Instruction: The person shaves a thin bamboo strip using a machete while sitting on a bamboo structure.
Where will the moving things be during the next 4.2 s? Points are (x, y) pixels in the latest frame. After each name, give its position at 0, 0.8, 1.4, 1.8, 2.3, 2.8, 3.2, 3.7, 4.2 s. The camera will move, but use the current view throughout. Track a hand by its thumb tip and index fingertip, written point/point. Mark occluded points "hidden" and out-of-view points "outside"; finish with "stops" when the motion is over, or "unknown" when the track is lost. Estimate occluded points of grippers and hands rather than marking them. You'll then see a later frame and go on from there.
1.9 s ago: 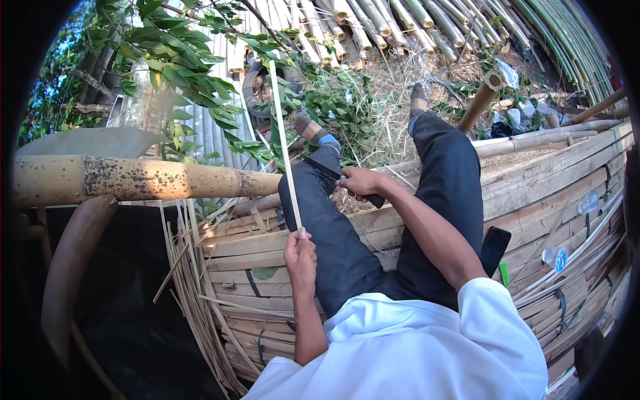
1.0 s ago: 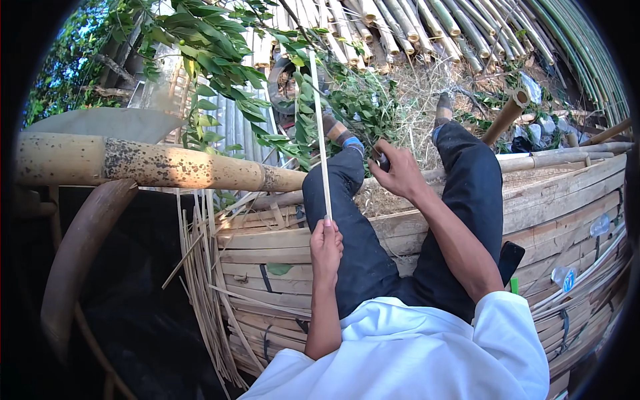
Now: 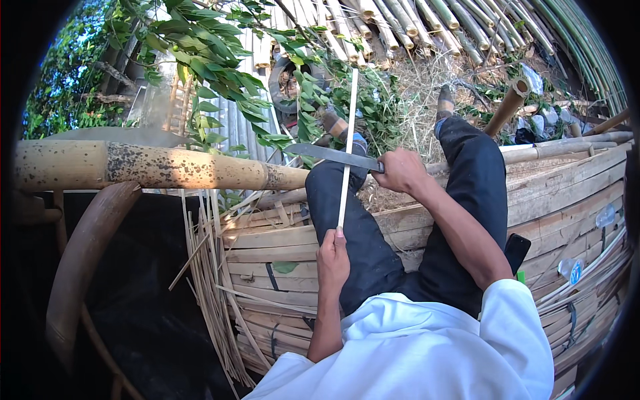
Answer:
thin pale bamboo strip: (349, 152) (356, 155) (352, 151) (374, 169) (361, 153) (353, 148) (355, 154) (354, 156) (350, 167)
black-handled machete: (345, 158) (341, 202) (343, 169) (399, 113) (357, 127) (331, 187) (333, 194) (341, 175) (367, 124)
left hand: (339, 228)/(343, 239) (342, 229)/(348, 242) (342, 226)/(349, 240) (354, 228)/(357, 239) (347, 212)/(354, 220) (338, 210)/(341, 224) (340, 217)/(343, 234) (339, 217)/(342, 236) (335, 228)/(340, 245)
right hand: (376, 174)/(383, 170) (373, 192)/(377, 185) (366, 180)/(368, 175) (380, 143)/(382, 153) (356, 174)/(362, 181) (353, 193)/(373, 181) (356, 192)/(377, 182) (358, 183)/(383, 172) (375, 141)/(396, 151)

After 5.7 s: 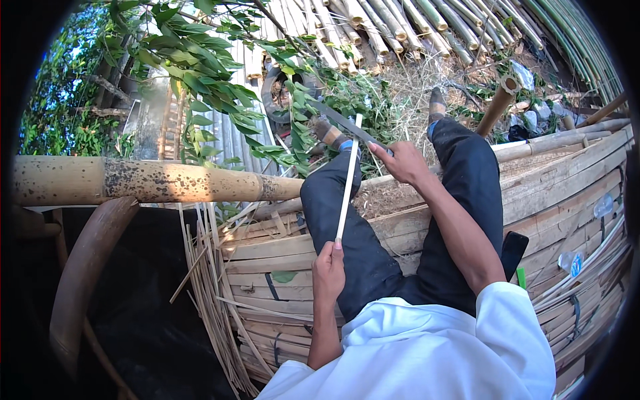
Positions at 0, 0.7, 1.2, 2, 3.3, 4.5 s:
thin pale bamboo strip: (349, 182) (347, 186) (347, 193) (354, 168) (344, 165) hidden
black-handled machete: (356, 131) (334, 197) (337, 208) (390, 115) (325, 186) (337, 188)
left hand: (336, 239)/(338, 254) (336, 248)/(342, 263) (335, 250)/(340, 265) (338, 227)/(345, 247) (340, 207)/(348, 217) unknown
right hand: (364, 154)/(386, 161) (355, 197)/(373, 188) (357, 203)/(378, 192) (390, 127)/(380, 149) (348, 190)/(367, 186) (357, 191)/(381, 176)

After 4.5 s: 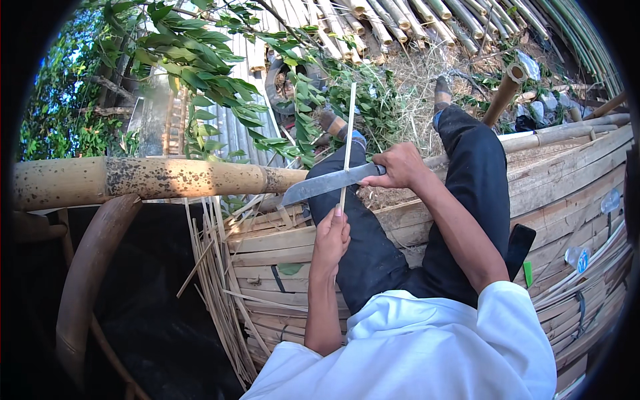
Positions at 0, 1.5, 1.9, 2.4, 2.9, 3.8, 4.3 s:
thin pale bamboo strip: hidden (342, 152) (346, 158) (325, 168) (332, 199) (359, 140) (353, 120)
black-handled machete: (342, 179) (326, 178) (319, 201) (386, 88) (335, 161) (361, 129) (335, 182)
right hand: (362, 181)/(386, 166) (351, 183)/(363, 177) (346, 203)/(365, 187) (394, 107)/(409, 131) (362, 175)/(367, 162) (353, 157)/(362, 169) (368, 187)/(373, 180)

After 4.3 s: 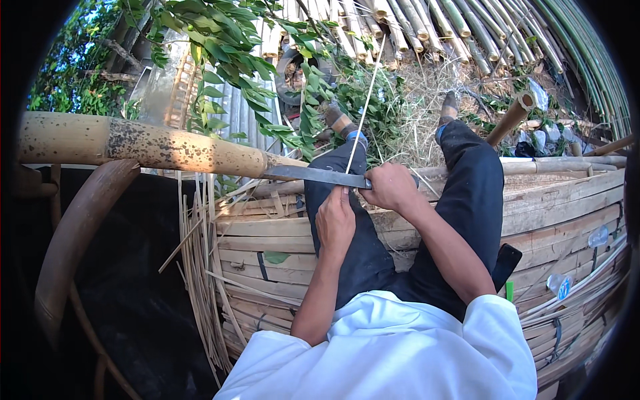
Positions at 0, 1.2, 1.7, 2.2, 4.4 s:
thin pale bamboo strip: (362, 120) (364, 140) (351, 147) (361, 144) (338, 165)
black-handled machete: (335, 178) (338, 187) (347, 167) (351, 182) (345, 175)
left hand: (346, 185)/(345, 185) (339, 212)/(337, 205) (327, 222)/(325, 217) (333, 217)/(331, 212) (309, 243)/(307, 234)
right hand: (366, 187)/(372, 181) (372, 193)/(380, 188) (377, 177)/(386, 175) (384, 181)/(390, 176) (378, 180)/(383, 175)

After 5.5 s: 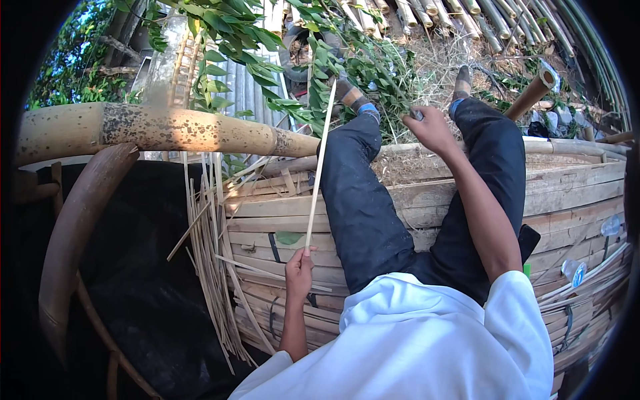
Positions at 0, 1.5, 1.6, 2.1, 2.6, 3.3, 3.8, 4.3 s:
thin pale bamboo strip: (319, 168) (362, 140) (364, 128) (398, 118) (401, 129) (412, 131) (410, 125) (398, 145)
black-handled machete: (414, 112) (429, 104) (414, 80) (395, 87) (399, 107) (416, 140) (384, 188) (436, 64)
left hand: (306, 247)/(314, 245) (338, 223)/(344, 228) (345, 214)/(352, 220) (363, 189)/(369, 198) (391, 181)/(398, 191) (395, 192)/(400, 201) (394, 190)/(402, 200) (383, 200)/(390, 216)
right hand: (407, 116)/(412, 121) (419, 106)/(426, 117) (405, 111)/(409, 124) (386, 122)/(394, 136) (411, 137)/(423, 142) (434, 149)/(459, 144) (402, 196)/(429, 178) (448, 89)/(468, 104)

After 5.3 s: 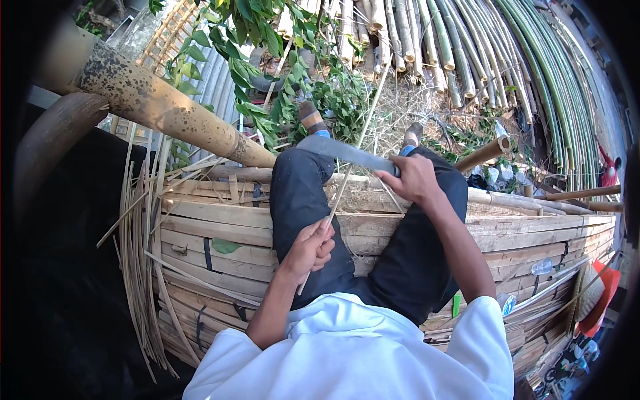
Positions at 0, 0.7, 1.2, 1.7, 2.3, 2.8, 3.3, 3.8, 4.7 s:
thin pale bamboo strip: (349, 170) (363, 151) (347, 182) (343, 176) (335, 143) (349, 152) (346, 169) (343, 160) (336, 165)
black-handled machete: (360, 157) (324, 217) (392, 112) (352, 165) (424, 110) (315, 217) (362, 149) (341, 172) (319, 208)
left hand: (327, 220)/(328, 239) (323, 223)/(324, 221) (320, 245)/(318, 260) (310, 247)/(308, 262) (306, 224)/(308, 236) (318, 224)/(320, 228) (316, 239)/(316, 230) (315, 239)/(315, 228) (321, 216)/(327, 219)
right hand: (380, 169)/(400, 167) (345, 218)/(367, 203) (399, 137)/(412, 149) (371, 176)/(391, 174) (424, 128)/(411, 148) (337, 227)/(358, 212) (377, 165)/(399, 166) (362, 188)/(383, 182) (343, 214)/(358, 205)

